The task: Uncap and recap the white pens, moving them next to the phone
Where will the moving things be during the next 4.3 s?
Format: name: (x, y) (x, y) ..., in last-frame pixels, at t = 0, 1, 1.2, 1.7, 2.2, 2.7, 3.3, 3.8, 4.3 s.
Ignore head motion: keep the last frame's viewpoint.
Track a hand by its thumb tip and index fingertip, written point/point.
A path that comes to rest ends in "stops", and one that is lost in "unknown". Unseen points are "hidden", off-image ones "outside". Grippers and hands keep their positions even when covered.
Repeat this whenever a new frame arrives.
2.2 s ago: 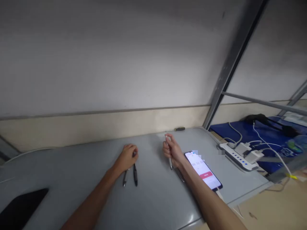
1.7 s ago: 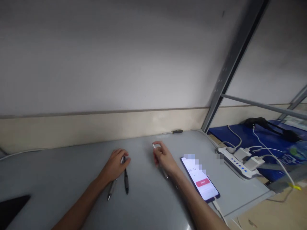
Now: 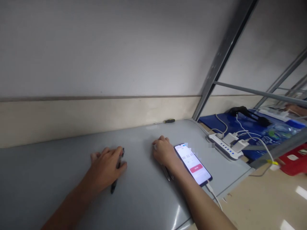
black pen with clear barrel: (118, 171) (134, 149) (134, 148) (134, 148) (133, 148) (131, 149) (131, 151) (140, 165) (138, 166)
left hand: (124, 161)/(121, 160) (130, 153)/(131, 152) (127, 152)/(128, 151) (125, 151)/(127, 150) (125, 150)/(126, 151) (119, 149)/(122, 154) (119, 150)/(125, 151) (132, 162)/(139, 163) (126, 165)/(130, 173)
right hand: (157, 150)/(152, 145) (139, 146)/(139, 151) (139, 146)/(139, 152) (140, 143)/(142, 154) (140, 141)/(139, 154) (137, 144)/(141, 156) (138, 151)/(137, 158) (129, 182)/(139, 177) (129, 181)/(140, 177)

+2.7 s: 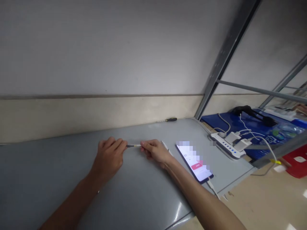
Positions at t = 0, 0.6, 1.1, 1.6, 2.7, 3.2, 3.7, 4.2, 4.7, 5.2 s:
black pen with clear barrel: (134, 146) (134, 147) (143, 161) (141, 162) (139, 159) (136, 151) (135, 148) (135, 139) (132, 142) (131, 155)
left hand: (123, 146)/(126, 151) (122, 146)/(128, 147) (135, 157)/(141, 159) (129, 160)/(133, 168) (128, 157)/(134, 160) (130, 152)/(133, 158) (128, 151)/(132, 153) (130, 140)/(132, 143) (127, 146)/(128, 147) (124, 157)/(127, 159)
right hand: (140, 141)/(143, 152) (141, 147)/(140, 154) (132, 176)/(142, 172) (132, 176)/(142, 172) (132, 178)/(142, 165) (140, 155)/(136, 154) (138, 149)/(135, 147) (139, 141)/(138, 137) (136, 145)/(135, 142) (136, 155)/(135, 154)

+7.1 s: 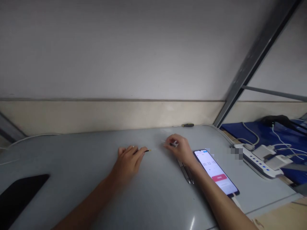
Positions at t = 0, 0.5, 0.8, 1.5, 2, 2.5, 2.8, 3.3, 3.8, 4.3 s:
black pen with clear barrel: (150, 151) (154, 149) (155, 150) (153, 155) (152, 156) (152, 155) stops
left hand: (141, 154)/(148, 152) (141, 153)/(146, 152) (141, 154)/(147, 153) (147, 158)/(146, 161) (148, 158)/(148, 160) (145, 157)/(147, 157) (146, 157)/(147, 158) (146, 157)/(148, 159) (146, 156)/(148, 158) (144, 155)/(147, 157)
right hand: (165, 146)/(167, 145) (164, 148)/(162, 148) (164, 150)/(161, 149) (157, 157)/(154, 156) (155, 159)/(155, 154) (157, 154)/(158, 158) (157, 154)/(158, 159) (157, 155)/(159, 159) (156, 158)/(155, 154) (153, 155)/(155, 156)

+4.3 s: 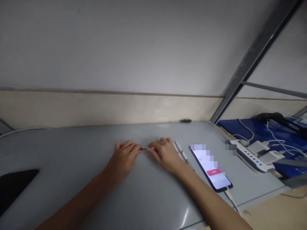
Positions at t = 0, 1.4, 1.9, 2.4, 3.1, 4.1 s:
black pen with clear barrel: (146, 149) (159, 147) (169, 146) (170, 146) (171, 145) (175, 162)
white pen with gray grip: hidden hidden (120, 168) (120, 168) (120, 168) (122, 161)
left hand: (139, 150)/(142, 152) (148, 168)/(151, 156) (135, 146)/(135, 146) (128, 141)/(126, 144) (128, 143)/(126, 143) (127, 146)/(126, 145)
right hand: (148, 150)/(150, 151) (160, 134)/(161, 136) (166, 129)/(167, 127) (167, 128)/(168, 128) (167, 129)/(166, 130) (169, 146)/(168, 138)

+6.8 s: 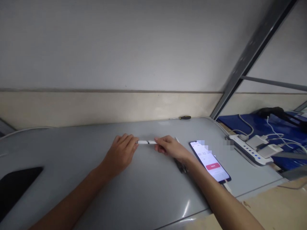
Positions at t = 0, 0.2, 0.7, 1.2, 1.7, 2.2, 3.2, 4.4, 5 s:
white pen with gray grip: (143, 142) (142, 144) (141, 141) (143, 144) (143, 143) (143, 143) (143, 145) (151, 139) (148, 142)
left hand: (137, 144)/(138, 145) (135, 143)/(134, 151) (133, 144)/(135, 149) (138, 145)/(140, 146) (138, 144)/(139, 146) (137, 144)/(139, 145) (137, 145)/(137, 150) (135, 143)/(140, 141) (136, 144)/(141, 142)
right hand: (153, 138)/(157, 152) (153, 140)/(157, 152) (152, 143)/(149, 139) (155, 138)/(157, 146) (154, 144)/(156, 145) (154, 142)/(154, 146) (154, 144)/(152, 147) (164, 139)/(159, 138) (162, 141)/(156, 140)

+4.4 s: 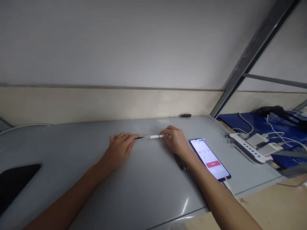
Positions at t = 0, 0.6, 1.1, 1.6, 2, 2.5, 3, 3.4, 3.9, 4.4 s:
white pen with gray grip: (151, 137) (148, 139) (149, 139) (149, 134) (149, 137) (148, 137) (146, 140) (144, 142) stops
left hand: (134, 141)/(140, 139) (136, 142)/(141, 140) (130, 132)/(134, 129) (135, 139)/(140, 138) (134, 141)/(140, 139) (134, 140)/(139, 140) (136, 143)/(142, 142) (139, 144)/(140, 147) (139, 144)/(141, 146) (138, 143)/(140, 144)
right hand: (164, 137)/(159, 136) (162, 139)/(156, 138) (159, 139)/(154, 137) (162, 135)/(157, 133) (162, 137)/(157, 135) (161, 137)/(156, 135) (158, 140)/(152, 138) (154, 143)/(150, 141) (154, 141)/(152, 142) (155, 141)/(156, 143)

